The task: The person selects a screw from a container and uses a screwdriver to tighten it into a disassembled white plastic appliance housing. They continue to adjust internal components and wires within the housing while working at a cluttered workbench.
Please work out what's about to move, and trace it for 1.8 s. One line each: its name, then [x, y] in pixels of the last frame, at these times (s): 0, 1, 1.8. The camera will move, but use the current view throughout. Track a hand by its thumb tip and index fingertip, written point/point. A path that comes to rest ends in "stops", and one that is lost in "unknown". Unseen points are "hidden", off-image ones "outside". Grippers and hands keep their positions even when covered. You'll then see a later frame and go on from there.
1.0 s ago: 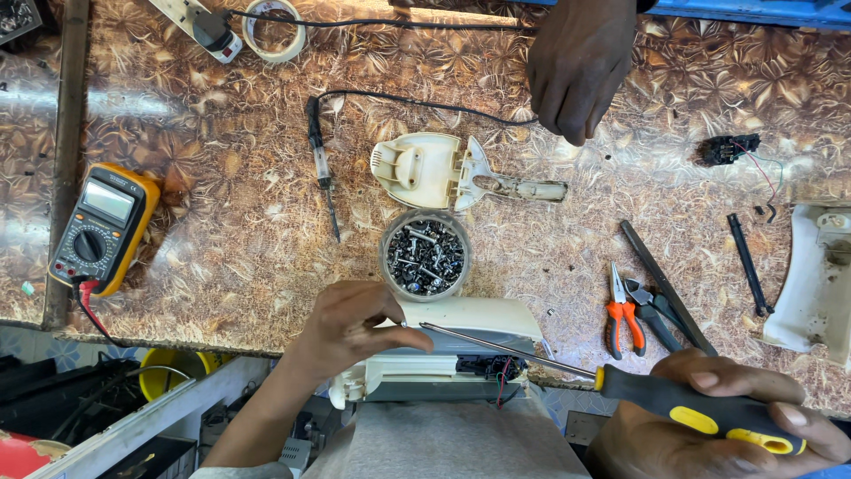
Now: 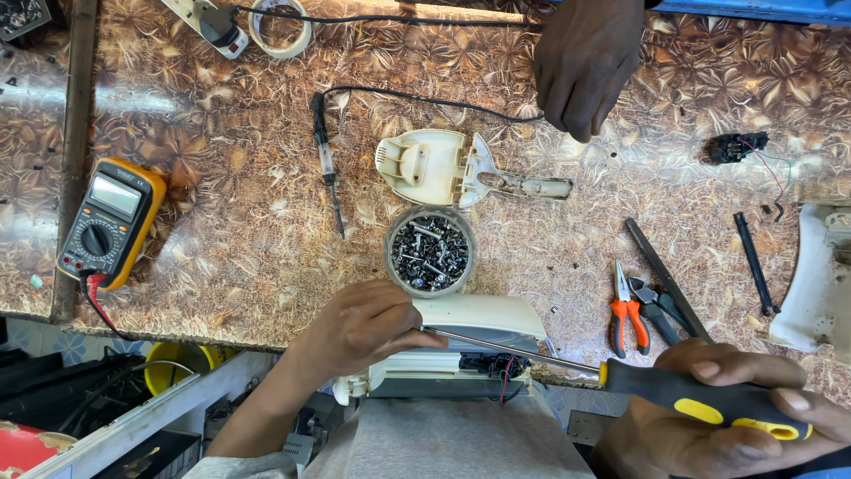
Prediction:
black and yellow screwdriver: [641, 381] [732, 402] [734, 434]
small metal screw: [422, 329] [518, 311] [524, 347]
left hand: [442, 347]/[406, 332] [416, 270]/[460, 236] [358, 241]/[379, 252]
right hand: [771, 439]/[777, 398] outside outside

